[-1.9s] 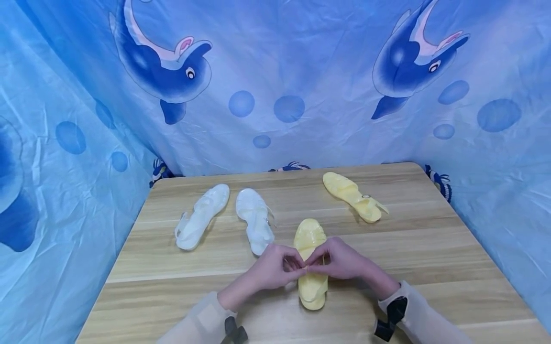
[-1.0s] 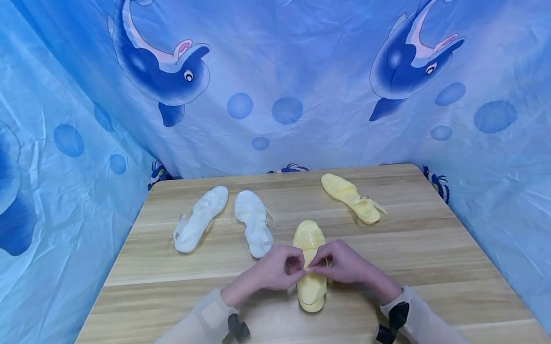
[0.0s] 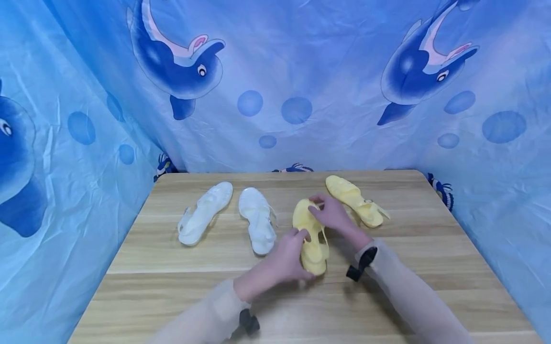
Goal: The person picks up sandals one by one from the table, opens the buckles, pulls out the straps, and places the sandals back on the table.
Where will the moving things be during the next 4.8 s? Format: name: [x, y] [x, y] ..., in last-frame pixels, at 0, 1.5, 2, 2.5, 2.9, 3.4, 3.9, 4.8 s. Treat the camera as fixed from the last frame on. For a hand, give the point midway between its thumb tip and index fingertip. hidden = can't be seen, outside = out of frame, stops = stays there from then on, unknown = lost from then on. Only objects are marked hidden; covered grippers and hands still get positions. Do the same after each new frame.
yellow sandal: [310, 236] [299, 217] stops
yellow sandal: [356, 200] [354, 198] [357, 199] [318, 223] [297, 282] [302, 284] stops
left hand: [308, 262] [335, 194] [334, 192] [294, 223] [271, 286] [280, 290] [320, 283] [317, 282]
right hand: [305, 204] [361, 211] [363, 210] [333, 242] [314, 296] [323, 290] [327, 283] [320, 284]

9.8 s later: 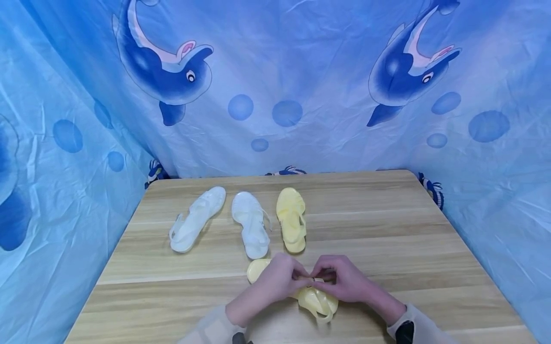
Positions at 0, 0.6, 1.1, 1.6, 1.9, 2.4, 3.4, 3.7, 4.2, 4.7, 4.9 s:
left hand: [308, 284] [304, 286] [305, 284] [301, 281] [298, 283] [303, 282] [301, 284] stops
right hand: [306, 286] [306, 286] [307, 288] [307, 288] [307, 287] [306, 287] [312, 266] [305, 284] stops

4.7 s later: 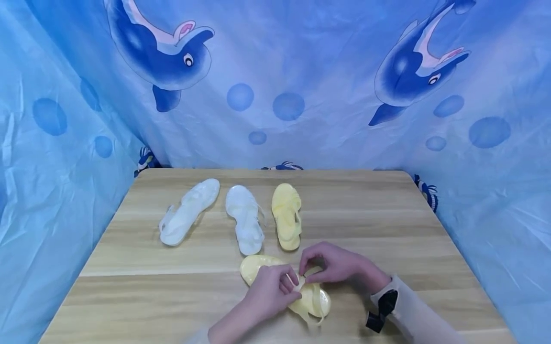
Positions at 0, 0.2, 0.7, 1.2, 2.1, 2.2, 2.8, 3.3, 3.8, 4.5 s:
left hand: [295, 293] [296, 289] [292, 288] [291, 288] [296, 280] [295, 280] [297, 279] [296, 278] [295, 281] [289, 282]

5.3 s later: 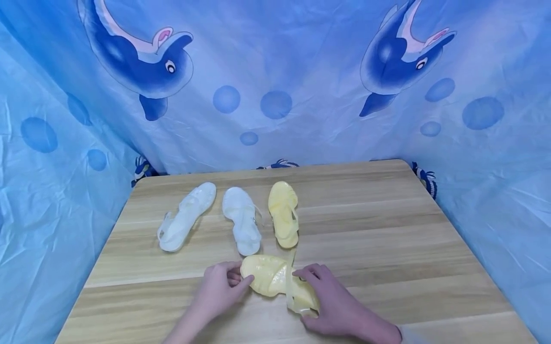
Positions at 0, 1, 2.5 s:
yellow sandal: [282, 282] [313, 283] [350, 224]
left hand: [243, 274] [274, 254] [303, 199]
right hand: [295, 300] [317, 301] [359, 220]

